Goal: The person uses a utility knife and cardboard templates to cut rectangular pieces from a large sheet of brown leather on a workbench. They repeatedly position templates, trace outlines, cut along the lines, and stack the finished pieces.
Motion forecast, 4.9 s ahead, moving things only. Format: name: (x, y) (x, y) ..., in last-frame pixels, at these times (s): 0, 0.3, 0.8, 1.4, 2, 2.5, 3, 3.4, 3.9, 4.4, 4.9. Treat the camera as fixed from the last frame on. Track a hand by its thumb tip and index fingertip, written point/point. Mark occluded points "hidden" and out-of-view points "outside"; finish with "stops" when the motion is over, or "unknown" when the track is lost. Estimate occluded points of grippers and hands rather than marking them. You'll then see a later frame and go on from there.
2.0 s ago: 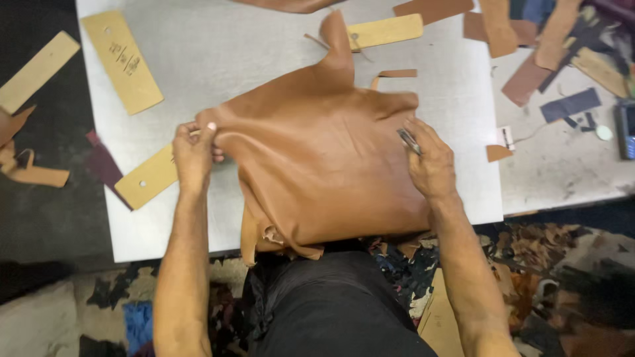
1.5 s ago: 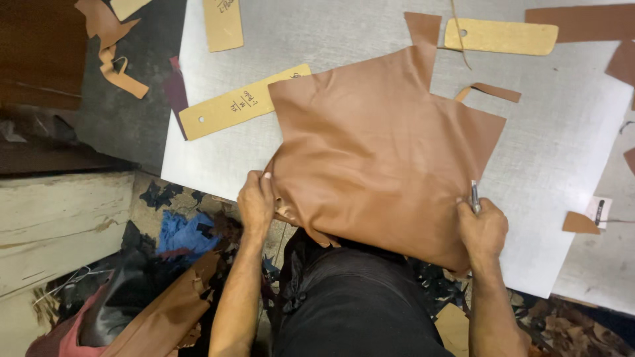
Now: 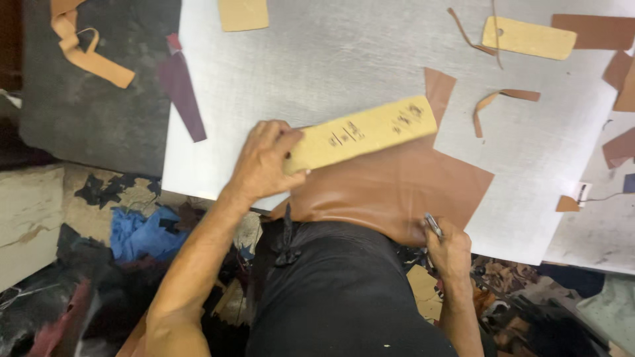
metal utility knife: (434, 226) (424, 167) (415, 156) (417, 152) (399, 106) (434, 111) (426, 131) (435, 172) (370, 177) (307, 182) (364, 158)
left hand: (300, 170)/(297, 131) (307, 169)/(300, 136) (277, 173)/(276, 144) (278, 174)/(276, 144) (405, 186)/(392, 140) (400, 185)/(385, 142) (402, 165)/(407, 129) (368, 141)/(380, 134) (351, 135)/(340, 133) (330, 141)/(354, 132) (294, 143)/(339, 134)
right hand: (426, 222)/(435, 230) (427, 164)/(429, 149) (417, 146)/(419, 137) (418, 146)/(423, 135) (418, 111)/(408, 101) (456, 120)/(440, 104) (428, 142)/(428, 128) (435, 186)/(439, 174) (297, 158)/(299, 153) (313, 190)/(307, 179) (391, 169)/(375, 152)

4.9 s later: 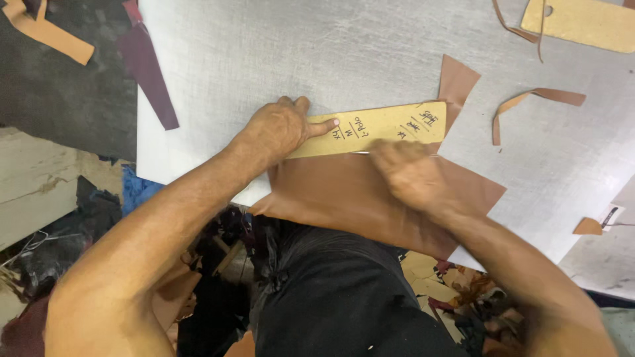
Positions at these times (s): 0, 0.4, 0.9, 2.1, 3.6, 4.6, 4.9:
large brown leather sheet: (372, 193) (372, 193) (372, 193) (370, 195) (347, 174) stops
metal utility knife: (365, 153) (437, 145) outside (474, 36) (495, 174) (410, 152) (399, 140)
long yellow cardboard template: (362, 131) (356, 84) (269, 36) (269, 36) (344, 64) (357, 121) (342, 113)
rectangular tan leather strip: hidden hidden (341, 96) outside (451, 8) stops
left hand: (287, 132)/(339, 125) (273, 118)/(278, 100) (235, 132)/(238, 113) (313, 155)/(295, 144) (253, 54)/(258, 59) (188, 75)/(151, 40) (253, 130)/(247, 108)
right hand: (393, 168)/(377, 148) (453, 154)/(451, 133) outside (472, 54)/(476, 43) (480, 172)/(489, 170) (412, 149)/(416, 128) (405, 140)/(407, 118)

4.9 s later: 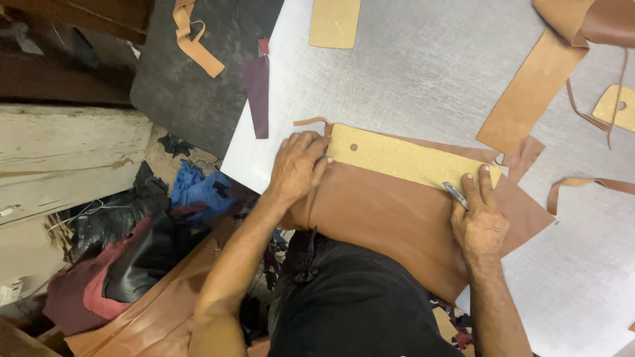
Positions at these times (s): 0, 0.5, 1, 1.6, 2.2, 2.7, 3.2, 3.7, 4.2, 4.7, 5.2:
metal utility knife: (455, 195) (523, 165) (527, 188) (495, 199) (501, 202) (364, 127) (431, 156) (493, 185) (475, 224) (448, 232) (350, 158)
triangular brown leather scrap: (525, 157) (533, 152) (563, 142) stops
left hand: (324, 158)/(324, 138) (327, 163)/(328, 146) (327, 157)/(328, 141) (393, 205)/(382, 154) (388, 206)/(377, 157) (386, 208)/(383, 161) (376, 213)/(376, 167) (450, 208)/(474, 182) (453, 211)/(477, 188) (386, 147)/(390, 153) (390, 143)/(393, 147)
right hand: (461, 197)/(467, 177) (520, 167)/(536, 156) (521, 190)/(529, 175) (487, 192)/(497, 184) (491, 204)/(513, 191) (385, 140)/(375, 126) (453, 184)/(447, 156) (487, 195)/(492, 190) (469, 239)/(476, 229) (442, 244)/(451, 237) (346, 154)/(351, 149)

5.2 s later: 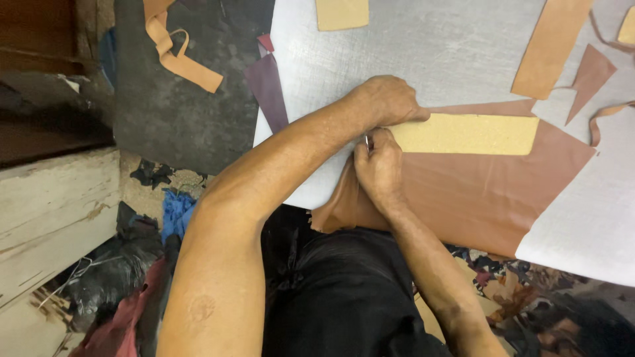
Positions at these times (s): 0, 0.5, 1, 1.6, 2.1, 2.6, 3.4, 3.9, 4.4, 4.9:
metal utility knife: (368, 143) (386, 159) (382, 156) (501, 144) (584, 60) outside (450, 29) (555, 72) outside outside
long yellow cardboard template: (456, 134) (456, 134) (456, 134) (385, 48) (331, 52) stops
rectangular tan leather strip: (551, 48) (551, 48) (551, 48) (551, 48) (551, 48) (551, 48) (504, 21) (518, 55) outside outside
rectangular brown leather strip: hidden hidden hidden (401, 132) (401, 132) (467, 123) (471, 198) (467, 150) (585, 46) hidden
wide brown leather strip: outside outside outside outside outside outside (501, 161) (506, 109) (596, 19) outside
left hand: (400, 117)/(402, 120) (385, 128)/(414, 122) (356, 125)/(407, 126) (327, 132)/(320, 87) (448, 139)/(447, 126) (523, 115)/(511, 113) (445, 189)/(483, 155) (478, 129)/(479, 94) (567, 68)/(575, 38) outside
right hand: (363, 140)/(367, 134) (398, 176)/(393, 161) (406, 171)/(393, 150) (494, 150)/(513, 132) (592, 64)/(600, 56) outside (485, 20)/outside (535, 72)/(523, 77) outside outside

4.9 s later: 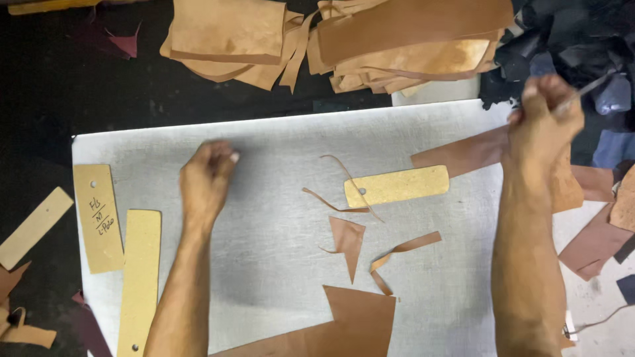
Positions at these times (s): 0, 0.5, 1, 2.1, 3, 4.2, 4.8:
large brown leather sheet: (342, 332) (342, 332) (342, 332) (295, 341) (316, 332) (297, 350) (315, 340)
metal utility knife: (585, 89) (389, 318) outside (349, 253) outside (386, 162) outside
long yellow cardboard template: (140, 286) (145, 261) outside hidden hidden hidden hidden
left hand: (231, 160)/(226, 151) (175, 312)/(130, 311) outside outside outside/(262, 328) (264, 293)/(250, 276) (267, 298)/(262, 289)
right hand: (529, 88)/(541, 80) (368, 324)/(365, 314) outside (350, 269)/(361, 254) outside (375, 166)/(380, 167) outside

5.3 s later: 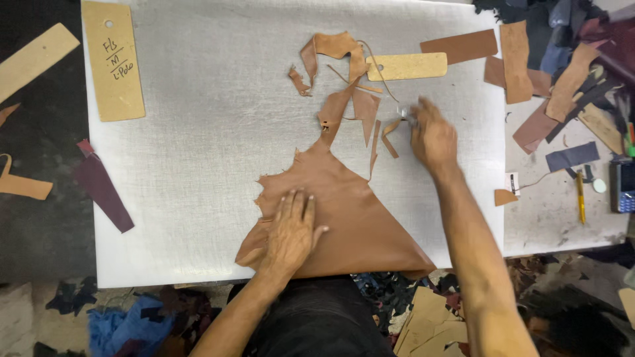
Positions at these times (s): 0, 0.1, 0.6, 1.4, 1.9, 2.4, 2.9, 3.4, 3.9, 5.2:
metal utility knife: (405, 114) (408, 74) (454, 103) (392, 214) (288, 181) (375, 193) (369, 226) (293, 210) (297, 229) (329, 198)
short yellow cardboard template: (407, 66) (407, 66) (420, 87) (315, 189) stops
left hand: (327, 228)/(308, 194) (341, 221)/(314, 181) (331, 227)/(313, 184) (334, 244)/(321, 199) (334, 248)/(319, 205) (342, 228)/(346, 193) (327, 212)/(348, 194) (342, 188)/(331, 185) (329, 193)/(348, 188) (302, 173)/(287, 156)
right hand: (416, 122)/(410, 105) (418, 70)/(410, 54) (448, 107)/(445, 108) (395, 226)/(397, 205) (304, 195)/(293, 178) (379, 209)/(380, 193) (367, 237)/(370, 219) (293, 218)/(297, 204) (306, 242)/(300, 228) (346, 192)/(348, 192)

